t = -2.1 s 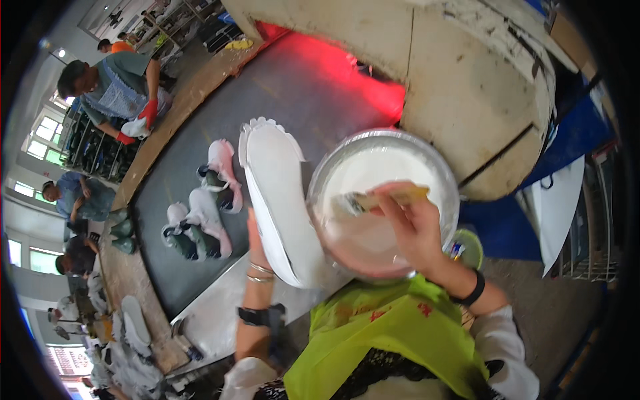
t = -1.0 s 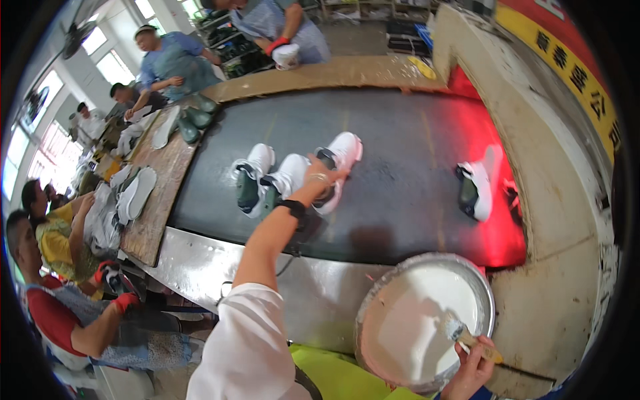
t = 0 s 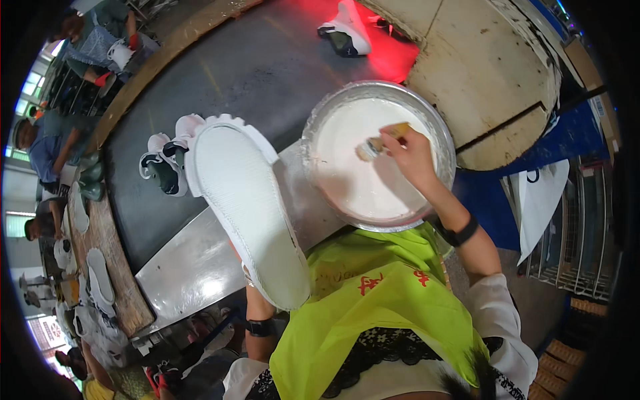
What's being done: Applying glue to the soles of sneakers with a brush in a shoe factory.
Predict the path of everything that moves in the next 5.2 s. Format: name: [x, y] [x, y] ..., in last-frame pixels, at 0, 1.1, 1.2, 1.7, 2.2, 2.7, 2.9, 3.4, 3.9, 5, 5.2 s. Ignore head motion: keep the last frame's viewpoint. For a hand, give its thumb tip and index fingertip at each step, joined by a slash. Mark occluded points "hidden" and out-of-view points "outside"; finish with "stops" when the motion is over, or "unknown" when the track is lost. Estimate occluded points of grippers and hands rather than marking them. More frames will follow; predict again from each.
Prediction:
wooden-handled glue brush: [383, 141] [349, 94] [360, 103] [352, 141] [357, 91] [345, 100] [374, 141] [371, 127] [308, 128] [426, 118] [419, 125]
white and green sneaker: [245, 210] [317, 202] [311, 200] [306, 195] [315, 199] [286, 203] [283, 208] [274, 211] [290, 216] [339, 30] [348, 28]
left hand: [255, 228]/[286, 209] [271, 207]/[302, 198] [268, 205]/[299, 197] [264, 194]/[299, 183] [271, 199]/[298, 191] [252, 206]/[284, 194] [256, 213]/[278, 199] [253, 211]/[274, 196] [249, 213]/[280, 200] [314, 31]/[308, 50] [260, 75]/[222, 69]
right hand: [385, 138]/[383, 132] [347, 100]/[344, 101] [357, 105]/[354, 105] [349, 141]/[341, 133] [362, 83]/[359, 87] [354, 97]/[348, 97] [371, 126]/[366, 132] [370, 125]/[360, 124] [317, 122]/[317, 125] [436, 114]/[431, 111] [435, 121]/[429, 114]

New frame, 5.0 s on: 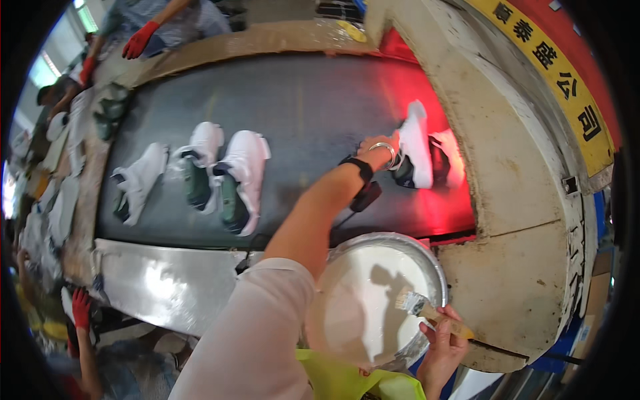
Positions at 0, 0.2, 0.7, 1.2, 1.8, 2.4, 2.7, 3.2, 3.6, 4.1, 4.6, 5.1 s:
wooden-handled glue brush: [435, 315] [425, 320] [415, 334] [397, 313] [388, 297] [371, 295] [356, 334] [349, 331] [384, 294] [343, 370] [367, 323] [354, 343]
white and green sneaker: [412, 148] [428, 161] stops
white and green sneaker: [241, 182] [241, 182] [241, 170] [222, 277] [267, 315] [292, 335] [282, 325] [291, 334] [291, 338] [281, 339] [267, 332] [243, 331]
left hand: [388, 131]/[370, 143] [312, 154]/[278, 123] [259, 164]/[231, 168] [197, 265]/[225, 258] [251, 298]/[275, 302] [259, 313]/[286, 318] [249, 302]/[282, 305] [254, 310]/[278, 305] [251, 312]/[277, 306] [244, 312]/[277, 302] [239, 307]/[267, 302] [233, 331]/[257, 324]
right hand: [445, 320]/[444, 308] [440, 327]/[440, 312] [430, 342]/[431, 327] [398, 313]/[398, 302] [387, 297]/[389, 291] [368, 299]/[360, 289] [356, 334]/[353, 322] [360, 332]/[351, 316] [389, 294]/[382, 285] [334, 362]/[336, 362] [378, 318]/[366, 311] [374, 337]/[354, 329]

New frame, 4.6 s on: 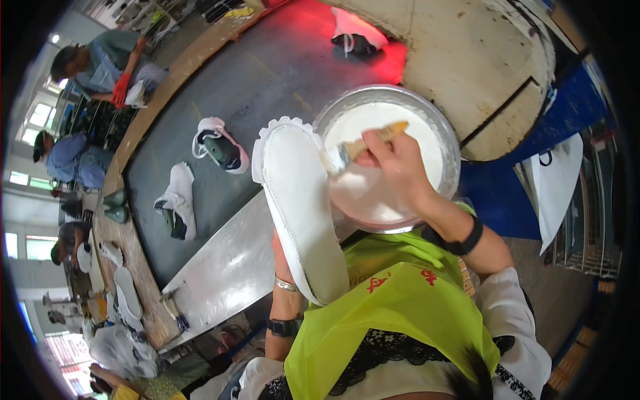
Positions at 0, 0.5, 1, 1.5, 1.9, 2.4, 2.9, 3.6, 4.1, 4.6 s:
wooden-handled glue brush: [366, 144] [358, 155] [333, 136] [310, 160] [334, 72] [439, 128] [427, 120] [408, 126] [390, 133] [390, 130]
white and green sneaker: [300, 208] [278, 215] [272, 224] [278, 215] [309, 184] [314, 50] [343, 34] stops
white and green sneaker: [221, 145] [221, 145] [221, 145] [221, 145] [221, 145] [221, 145] [221, 145] [194, 139] [242, 195] [297, 213]
left hand: [278, 218]/[301, 203] [283, 240]/[302, 226] [292, 250]/[302, 234] [267, 231]/[289, 216] [269, 198]/[292, 190] [298, 47]/[307, 56] [270, 103]/[233, 84] [202, 158]/[217, 159] [265, 213]/[279, 203] [278, 231]/[297, 220]
right hand: [365, 128]/[360, 137] [363, 134]/[351, 146] [349, 124]/[333, 132] [309, 161]/[304, 152] [336, 68]/[331, 75] [445, 128]/[442, 125] [441, 114]/[436, 111] [420, 120]/[415, 117] [391, 131]/[388, 129] [390, 130]/[388, 129]

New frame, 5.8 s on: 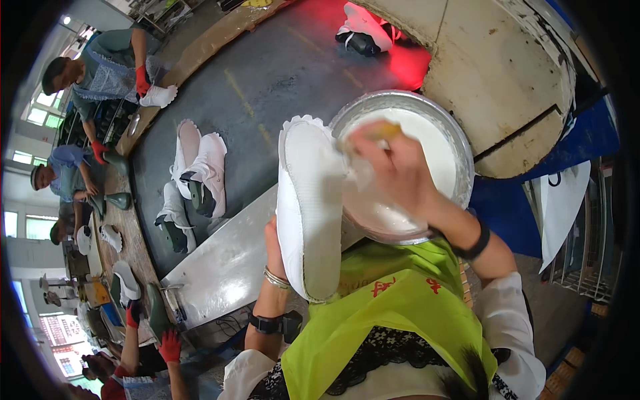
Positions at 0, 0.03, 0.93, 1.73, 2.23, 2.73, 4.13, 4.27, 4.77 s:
wooden-handled glue brush: [368, 137] [362, 123] [380, 158] [351, 216] [375, 151] [436, 142] [413, 152] [420, 154] [388, 152]
white and green sneaker: [310, 208] [311, 209] [303, 211] [298, 216] [292, 183] [308, 53] [336, 42] stops
white and green sneaker: [207, 175] [207, 175] [207, 175] [207, 175] [207, 175] [207, 175] [238, 154] [244, 153] [291, 222]
left hand: [277, 216]/[305, 206] [277, 217]/[304, 207] [275, 220]/[298, 208] [263, 222]/[286, 212] [265, 194]/[291, 185] [284, 58]/[294, 71] [235, 156]/[226, 167] [225, 167]/[245, 164] [265, 242]/[291, 231]
right hand: [361, 150]/[357, 148] [357, 136]/[353, 134] [376, 158]/[371, 151] [352, 212]/[342, 206] [374, 143]/[367, 152] [446, 141]/[442, 138] [429, 145]/[424, 140] [428, 146]/[423, 142] [387, 153]/[389, 149]

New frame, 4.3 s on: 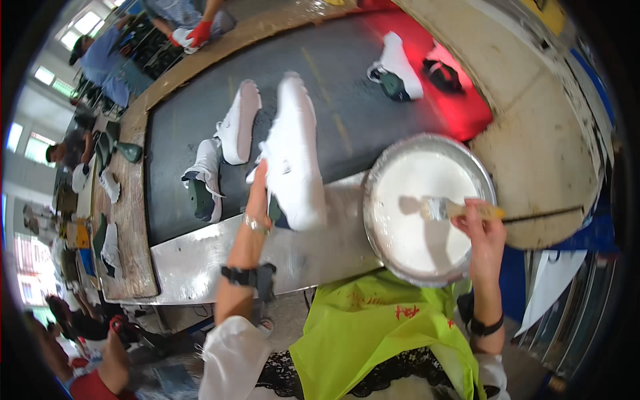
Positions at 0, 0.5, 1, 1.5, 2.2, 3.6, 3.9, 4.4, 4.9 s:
wooden-handled glue brush: [461, 210] [427, 194] [421, 166] [423, 153] [403, 252] [417, 194] [402, 228] [397, 253] [464, 212]
white and green sneaker: [293, 155] [314, 234] [349, 235] [356, 235] [348, 228] [342, 236] [347, 242] [326, 239] [352, 85]
left hand: [263, 161]/[281, 161] [280, 246]/[308, 240] [317, 240]/[340, 233] [318, 240]/[343, 232] [312, 231]/[336, 222] [303, 233]/[329, 226] [308, 240]/[336, 232] [285, 239]/[314, 229] [332, 74]/[348, 82]
right hand: [471, 206]/[466, 199] [427, 196]/[428, 191] [425, 173]/[421, 164] [426, 155]/[419, 153] [406, 249]/[403, 239] [414, 193]/[408, 194] [399, 226]/[394, 216] [397, 249]/[395, 242] [464, 216]/[464, 209]

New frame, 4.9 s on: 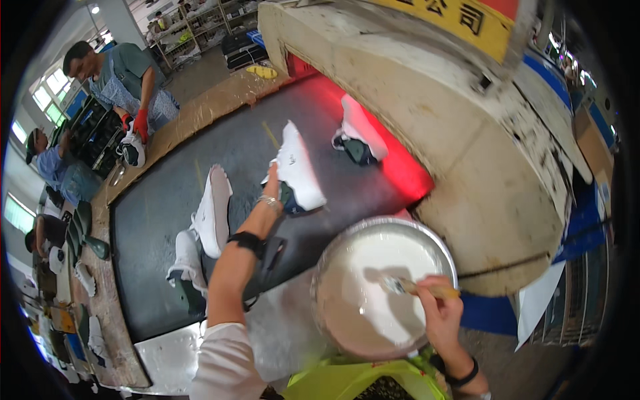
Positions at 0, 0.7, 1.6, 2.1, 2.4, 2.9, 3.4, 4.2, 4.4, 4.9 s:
wooden-handled glue brush: [420, 289] [432, 274] [420, 292] [376, 271] [396, 272] [327, 306] [335, 332] [307, 309] [306, 297] [331, 324]
white and green sneaker: [297, 170] [325, 156] stops
white and green sneaker: [213, 210] [213, 199] [248, 238] [274, 345] [293, 341] [307, 342] [297, 342] [296, 346] [297, 346] [287, 350]
left hand: [277, 161]/[294, 165] [253, 187]/[224, 170] [247, 237]/[253, 235] [277, 375]/[276, 354] [299, 370]/[290, 348] [314, 365]/[293, 337] [306, 365]/[284, 337] [305, 366]/[274, 344] [309, 369]/[273, 343] [298, 375]/[275, 346]
right hand: [421, 292]/[420, 286] [440, 275]/[439, 269] [430, 291]/[425, 285] [374, 275]/[377, 265] [394, 274]/[392, 267] [325, 303]/[320, 297] [333, 325]/[329, 321] [308, 300]/[307, 297] [307, 294]/[305, 292] [325, 331]/[321, 325]

